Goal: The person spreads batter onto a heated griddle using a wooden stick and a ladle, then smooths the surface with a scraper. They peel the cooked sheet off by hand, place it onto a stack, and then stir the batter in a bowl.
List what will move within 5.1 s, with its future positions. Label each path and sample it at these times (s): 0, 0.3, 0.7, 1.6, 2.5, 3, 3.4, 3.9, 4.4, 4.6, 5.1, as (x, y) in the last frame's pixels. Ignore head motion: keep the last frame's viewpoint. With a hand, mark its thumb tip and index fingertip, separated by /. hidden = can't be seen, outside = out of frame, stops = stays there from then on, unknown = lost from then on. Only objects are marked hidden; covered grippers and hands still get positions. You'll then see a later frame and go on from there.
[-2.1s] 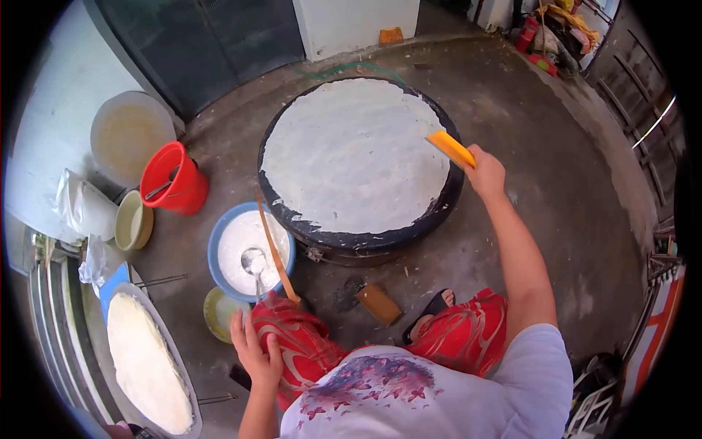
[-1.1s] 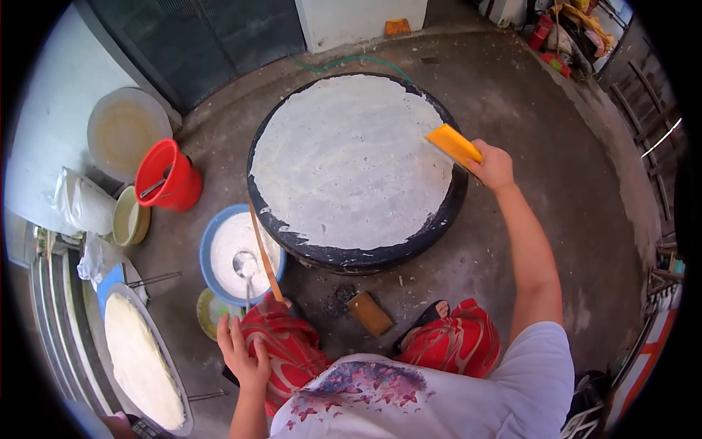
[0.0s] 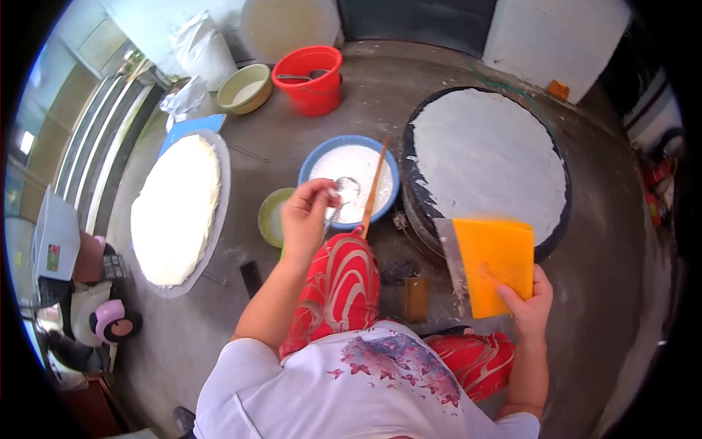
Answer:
orange scraper with metal blade: (488, 267) (497, 265) (550, 247) (573, 173) (401, 131) (448, 244) (565, 258) (547, 270) (451, 283) (495, 267) (521, 289)
left hand: (326, 191)/(331, 184) (261, 190)/(264, 183) (297, 218)/(295, 202) (364, 224)/(362, 198) (352, 225)/(350, 202) (335, 247)/(335, 223) (337, 252)/(337, 231) (444, 234)/(457, 211) (459, 231)/(471, 210) (454, 229)/(464, 209) (454, 228)/(468, 214)
right hand: (500, 287)/(510, 271) (504, 284)/(513, 270) (556, 258)/(563, 252) (582, 176)/(592, 168) (411, 115)/(396, 111) (479, 255)/(480, 247) (565, 261)/(570, 264) (549, 275)/(555, 278) (463, 297)/(475, 292) (500, 274)/(509, 272) (526, 299)/(537, 295)

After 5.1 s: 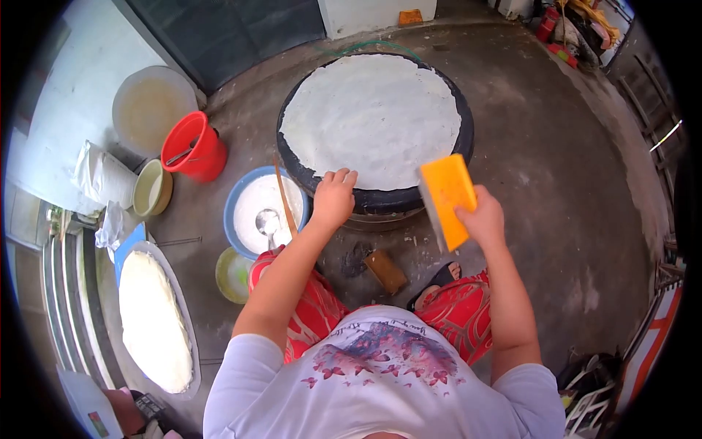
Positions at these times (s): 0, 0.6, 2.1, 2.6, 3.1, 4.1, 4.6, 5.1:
orange scraper with metal blade: (448, 202) (414, 239) (299, 117) (123, 154) (180, 323) (169, 309) (158, 304) (160, 305)
thin round white pancake sheet: (371, 122) (374, 96) (177, 136) (118, 195) (139, 312) (157, 322) stops
left hand: (351, 194)/(354, 174) (354, 129)/(356, 124) (72, 137)/(73, 128) (51, 229)/(49, 226) (135, 389)/(125, 380) (187, 336)/(186, 327) (160, 318)/(162, 313) (241, 325)/(239, 312)
right hand: (459, 207)/(469, 197) (430, 247)/(437, 231) (273, 63)/(277, 13) (79, 130)/(82, 119) (143, 306)/(134, 306) (170, 310)/(170, 306) (274, 251)/(273, 250) (358, 315)/(361, 308)

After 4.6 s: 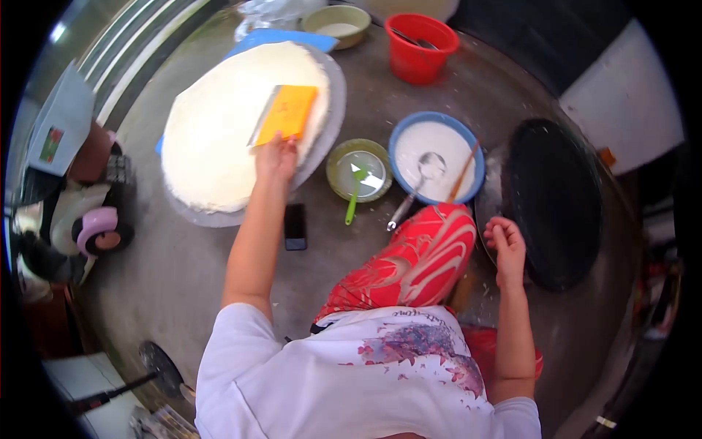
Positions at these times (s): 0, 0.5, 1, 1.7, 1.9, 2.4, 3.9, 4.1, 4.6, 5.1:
long flat wooden stick: (464, 173) (464, 173) (464, 173) (464, 173) (459, 178) (542, 155) (512, 190) (514, 194) (518, 205) (505, 181)
left hand: (277, 130)/(281, 127) (418, 247)/(424, 235) (435, 285)/(447, 276) (387, 222)/(386, 211) (375, 227)/(373, 217) (373, 219)/(375, 213) (473, 278)/(535, 357) (427, 363)/outside (434, 396)/outside (430, 300)/(536, 318)
right hand: (497, 226)/(492, 222) (465, 316)/(463, 312) (456, 335)/(455, 324) (454, 242)/(445, 246) (442, 217)/(439, 225) (536, 198)/(547, 187) (495, 264)/(495, 256) unknown

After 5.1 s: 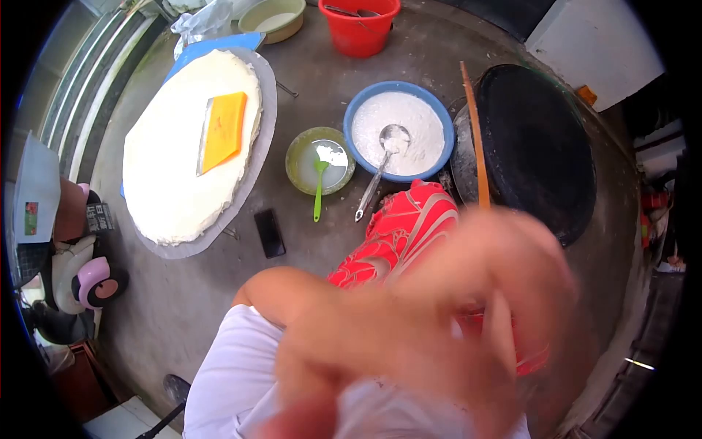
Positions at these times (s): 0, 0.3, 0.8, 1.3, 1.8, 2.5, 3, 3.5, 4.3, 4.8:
long flat wooden stick: (478, 143) (425, 151) (354, 152) (361, 147) (462, 156) (523, 156) (528, 152) (526, 156) (523, 156) (533, 153)
metal ladle: (381, 170) (381, 170) (381, 170) (381, 170) (387, 164) (394, 157) (396, 149) (398, 154) (381, 155) (393, 152)
green plastic brush: (319, 191) (322, 173) (318, 188) (314, 176) (335, 174) stops
left hand: (243, 425)/(477, 427) (344, 186)/(339, 179) (317, 198)/(316, 200) (315, 198)/(313, 200) (382, 168)/(391, 174) (379, 172)/(374, 171) (392, 164)/(384, 167) (398, 163)/(405, 166) (373, 174)/(367, 176) (387, 162)/(400, 168)
right hand: (483, 240)/(480, 243) (474, 211)/(477, 194) (394, 166)/(389, 159) (416, 172)/(413, 159) (499, 239)/(500, 238) (520, 251)/(523, 249) (522, 250)/(525, 250) (519, 251)/(523, 250) (517, 251)/(520, 249) (528, 244)/(527, 243)

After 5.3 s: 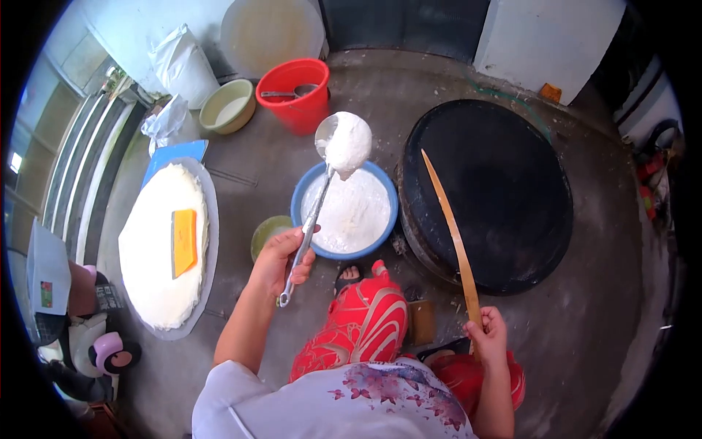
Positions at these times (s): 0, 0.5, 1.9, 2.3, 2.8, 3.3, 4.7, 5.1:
long flat wooden stick: (455, 234) (487, 213) (471, 168) (467, 159) (457, 161) (494, 152) (524, 161) (522, 165)
metal ladle: (319, 202) (417, 146) (451, 114) (400, 142) (347, 225) (347, 229) (345, 229) (341, 232)
left hand: (299, 232)/(316, 231) (407, 174)/(416, 173) (434, 122)/(453, 123) (374, 169)/(396, 160) (331, 244)/(345, 237) (334, 248)/(345, 242) stops
right hand: (468, 324)/(472, 312) (500, 290)/(508, 270) (495, 216)/(492, 198) (484, 212)/(485, 193) (484, 215)/(484, 195) (503, 194)/(507, 180) (519, 204)/(530, 189) (511, 211)/(525, 193)

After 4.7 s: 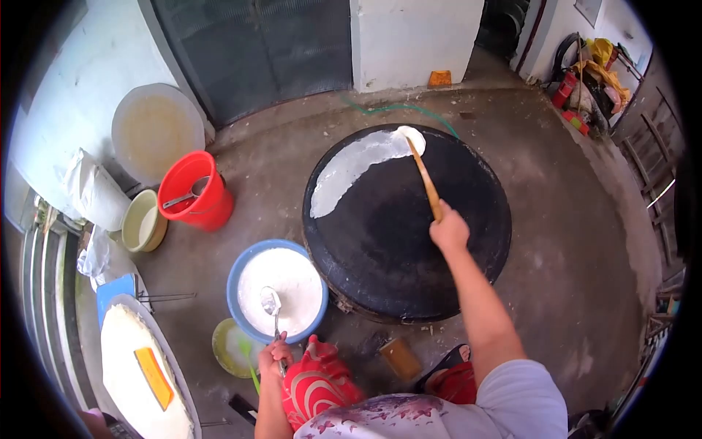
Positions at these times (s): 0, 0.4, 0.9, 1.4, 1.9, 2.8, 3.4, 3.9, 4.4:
long flat wooden stick: (426, 178) (424, 184) (427, 171) (463, 186) (474, 204) (481, 198) (440, 206) (468, 206) (407, 212)
metal ladle: (276, 323) (274, 326) (274, 325) (268, 324) (255, 324) (266, 328) (266, 329) (263, 333) (261, 335)
left hand: (275, 340)/(282, 334) (274, 339)/(281, 333) (275, 339)/(282, 333) (268, 339)/(274, 334) (256, 340)/(263, 332) (266, 344)/(275, 335) (262, 345)/(275, 338) (261, 346)/(272, 341) (257, 348)/(271, 343)
right hand: (437, 223)/(444, 202) (430, 236)/(438, 211) (436, 210)/(442, 189) (465, 242)/(477, 216) (479, 249)/(484, 233) (491, 219)/(487, 210) (458, 235)/(456, 227) (478, 243)/(479, 234) (433, 236)/(427, 229)

